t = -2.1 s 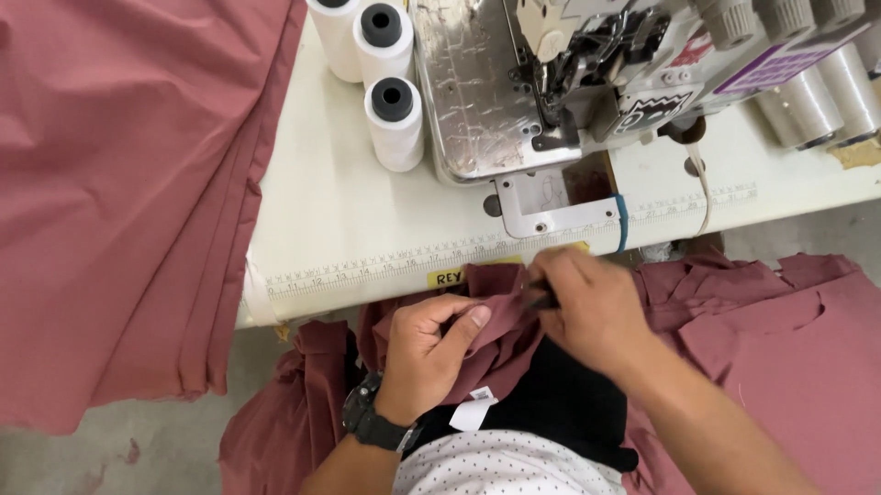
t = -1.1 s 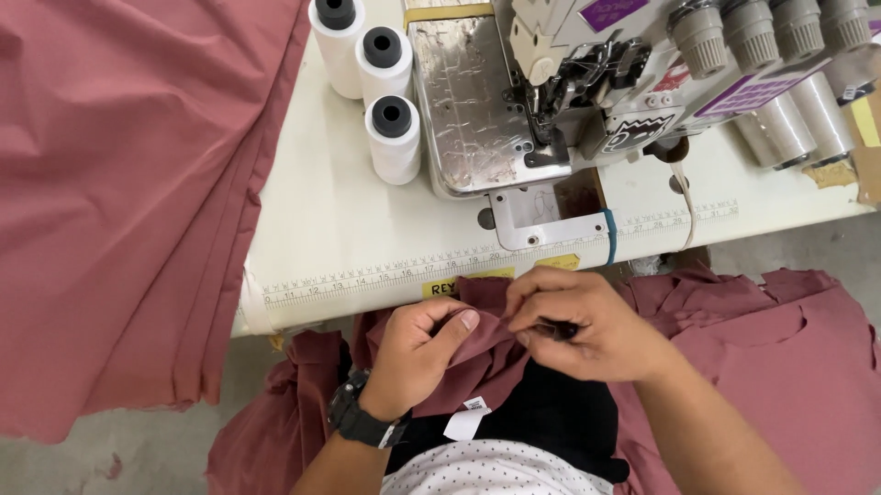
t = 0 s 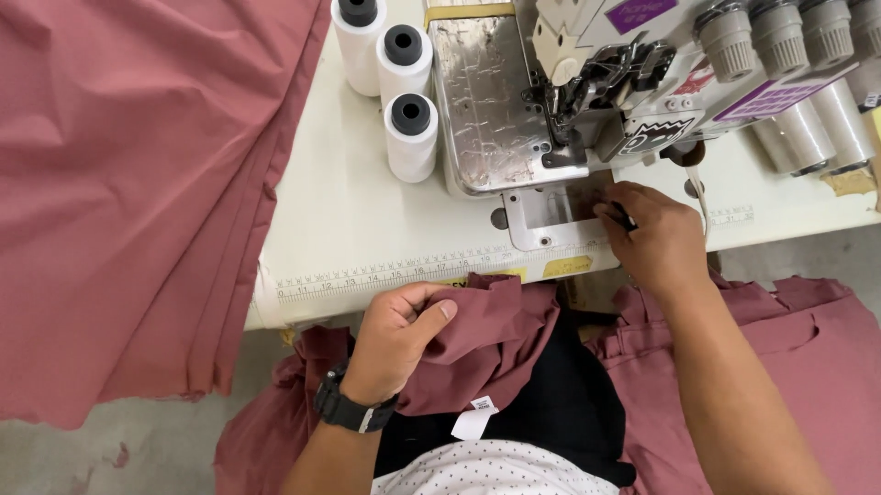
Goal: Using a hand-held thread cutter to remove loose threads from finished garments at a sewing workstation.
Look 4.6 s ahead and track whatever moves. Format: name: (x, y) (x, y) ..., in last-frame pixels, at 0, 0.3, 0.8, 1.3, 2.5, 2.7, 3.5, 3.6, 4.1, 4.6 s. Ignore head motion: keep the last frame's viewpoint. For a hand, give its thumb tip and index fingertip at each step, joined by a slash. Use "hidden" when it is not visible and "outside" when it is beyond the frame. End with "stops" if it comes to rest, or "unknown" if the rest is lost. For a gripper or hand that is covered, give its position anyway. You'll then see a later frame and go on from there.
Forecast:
dusty pink garment with white tag: (482, 346) (484, 344) (466, 351) (472, 350) (462, 358) stops
black thread snips: (622, 217) (582, 265) (530, 292) (540, 287) (499, 317) stops
left hand: (454, 306)/(466, 297) (449, 297)/(464, 290) (428, 295)/(446, 295) (447, 308)/(463, 309) (451, 313)/(467, 313) (452, 312)/(468, 312) (455, 310)/(470, 308) (455, 310)/(472, 312) stops
right hand: (605, 212)/(605, 192) (540, 259)/(531, 248) (489, 303)/(485, 308) (500, 294)/(498, 294) (489, 336)/(486, 280) (489, 332)/(486, 280) (489, 330)/(492, 286) stops

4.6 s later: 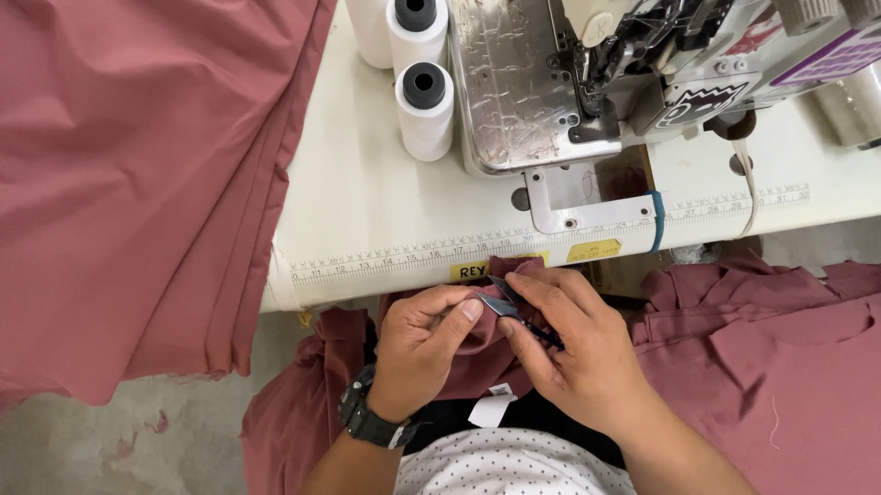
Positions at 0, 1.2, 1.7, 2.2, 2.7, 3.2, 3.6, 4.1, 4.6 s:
dusty pink garment with white tag: (482, 352) (503, 355) (508, 337) (501, 352) (507, 345) (503, 353) (505, 361) (488, 349) (484, 342)
black thread snips: (520, 309) (552, 315) (616, 265) (546, 326) (582, 289) (544, 327) (533, 331) (548, 310) (544, 296)
left hand: (475, 302)/(491, 305) (490, 308)/(496, 289) (480, 307)/(482, 331) (483, 306)/(498, 304) (483, 313)/(498, 323) (485, 310)/(492, 331) (489, 318)/(496, 323) (473, 307)/(485, 321) (444, 298)/(460, 301)
right hand: (508, 323)/(511, 279) (504, 309)/(504, 301) (568, 261)/(564, 278) (506, 310)/(505, 296) (534, 289)/(527, 288) (514, 309)/(505, 303) (525, 311)/(517, 306) (515, 320)/(523, 280) (512, 317)/(516, 316)

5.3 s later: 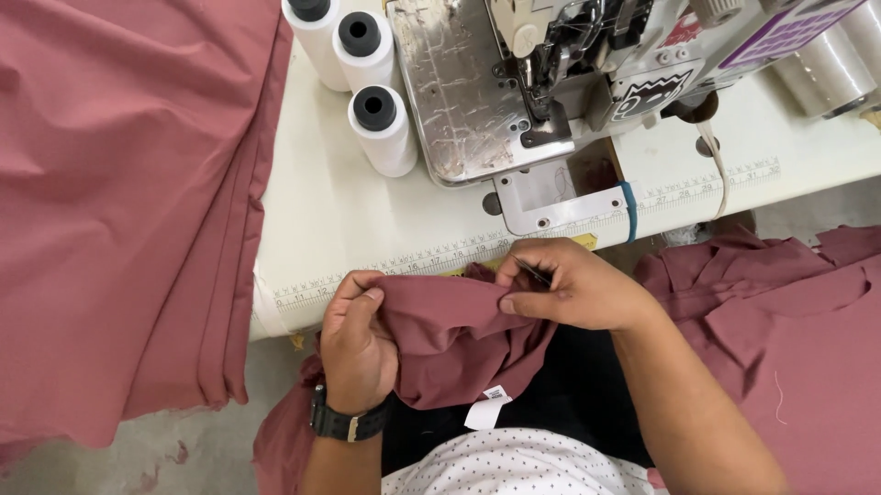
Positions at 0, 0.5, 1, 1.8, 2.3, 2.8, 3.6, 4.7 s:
dusty pink garment with white tag: (461, 341) (467, 341) (461, 348) (452, 358) (452, 358) (451, 358) (469, 345) (463, 351)
black thread snips: (537, 274) (541, 268) (495, 305) (478, 309) (477, 308) (465, 304) (541, 287) (510, 300)
left hand: (378, 292)/(385, 288) (444, 312)/(441, 293) (443, 303)/(440, 313) (446, 307)/(454, 291) (445, 308)/(453, 298) (445, 303)/(446, 314) (425, 300)/(435, 296) (421, 296)/(427, 305)
right hand: (503, 303)/(507, 295) (503, 289)/(503, 281) (491, 326)/(491, 274) (473, 326)/(477, 278) (471, 325)/(476, 277) (473, 318)/(470, 286) (502, 293)/(499, 246) (467, 303)/(472, 313)

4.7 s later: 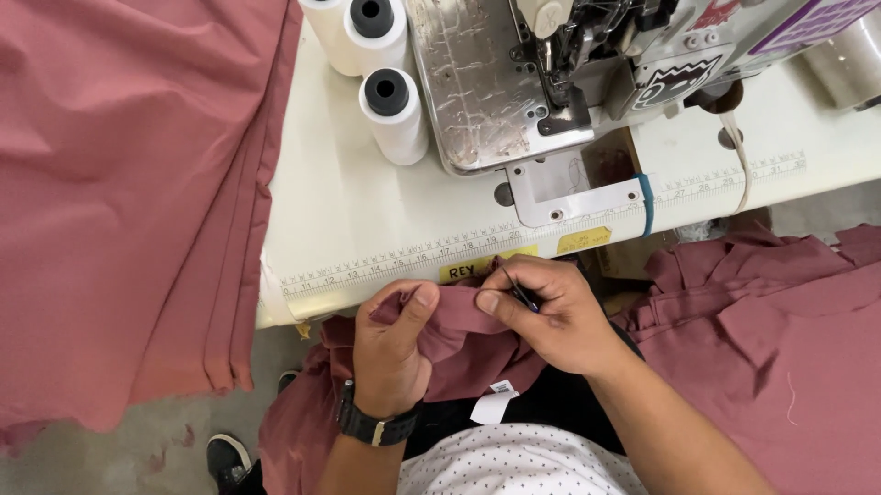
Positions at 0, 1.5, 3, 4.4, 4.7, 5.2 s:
black thread snips: (523, 293) (494, 307) (496, 300) (504, 310) (510, 288) (528, 277)
left hand: (431, 286)/(436, 296) (449, 299)/(456, 299) (457, 294)/(461, 292) (466, 306)/(467, 297) (468, 296)/(466, 296) (482, 299)/(479, 291)
right hand: (479, 295)/(484, 305) (490, 323)/(491, 271) (487, 321)/(491, 273) (474, 306)/(470, 293) (502, 304)/(500, 269) (523, 264)/(537, 251)

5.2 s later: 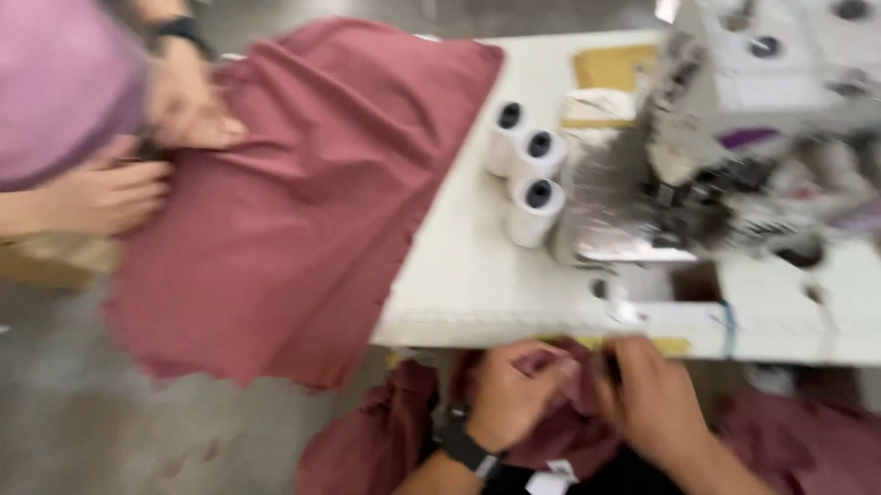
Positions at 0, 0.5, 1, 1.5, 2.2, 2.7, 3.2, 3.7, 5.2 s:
dusty pink garment with white tag: (571, 419) (563, 404) (579, 399) (573, 399) (556, 401) stops
black thread snips: (611, 368) (641, 348) (696, 292) (689, 306) (610, 350) (593, 362) (592, 362) (602, 355) (598, 361)
left hand: (578, 369)/(575, 362) (568, 352)/(570, 342) (562, 351)/(562, 356) (540, 348)/(540, 348) (548, 350)/(555, 342) (541, 344)/(548, 338) (541, 346)/(547, 340) (552, 354)/(552, 346) (553, 355)/(553, 345)
right hand: (610, 356)/(623, 348) (615, 337)/(618, 349) (677, 294)/(675, 289) (666, 305)/(667, 287) (585, 367)/(597, 325) (579, 371)/(589, 330) stops

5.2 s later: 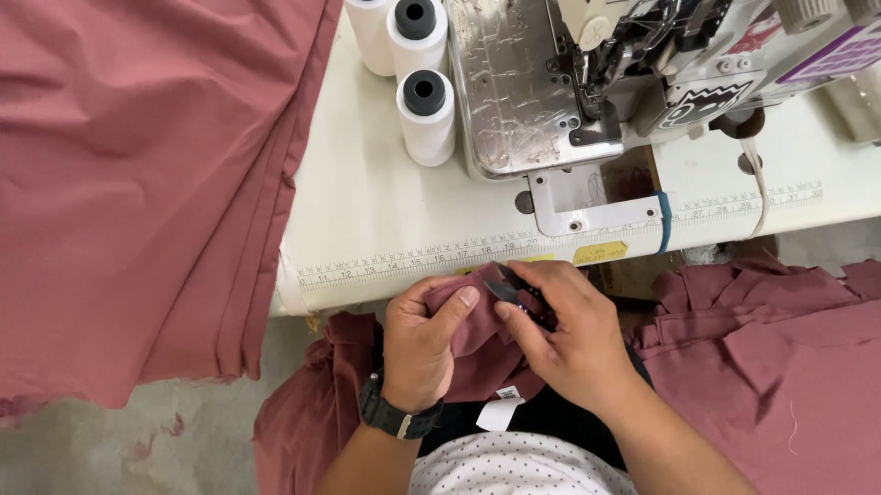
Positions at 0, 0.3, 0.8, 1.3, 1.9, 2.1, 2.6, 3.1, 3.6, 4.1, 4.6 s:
dusty pink garment with white tag: (482, 346) (480, 347) (480, 346) (480, 347) (482, 348) (482, 348) (482, 349) (483, 349) (489, 346) (502, 351) (501, 353)
black thread snips: (519, 294) (513, 296) (512, 295) (511, 296) (509, 297) (509, 297) (511, 296) (509, 297) (527, 288) (542, 299) (534, 300)
left hand: (473, 292)/(472, 280) (473, 291)/(472, 279) (473, 293)/(470, 280) (473, 293)/(470, 280) (473, 290)/(470, 283) (473, 288)/(470, 285) (473, 289)/(470, 284) (472, 289)/(471, 285) (473, 291)/(470, 278) (487, 298)/(489, 289) (487, 297)/(487, 286)
right hand: (504, 305)/(511, 265) (499, 310)/(501, 265) (498, 308)/(500, 265) (493, 312)/(498, 270) (493, 310)/(500, 273) (492, 310)/(504, 274) (493, 309)/(502, 273) (492, 311)/(496, 275) (508, 301)/(517, 264) (500, 296)/(500, 291) (502, 293)/(502, 295)

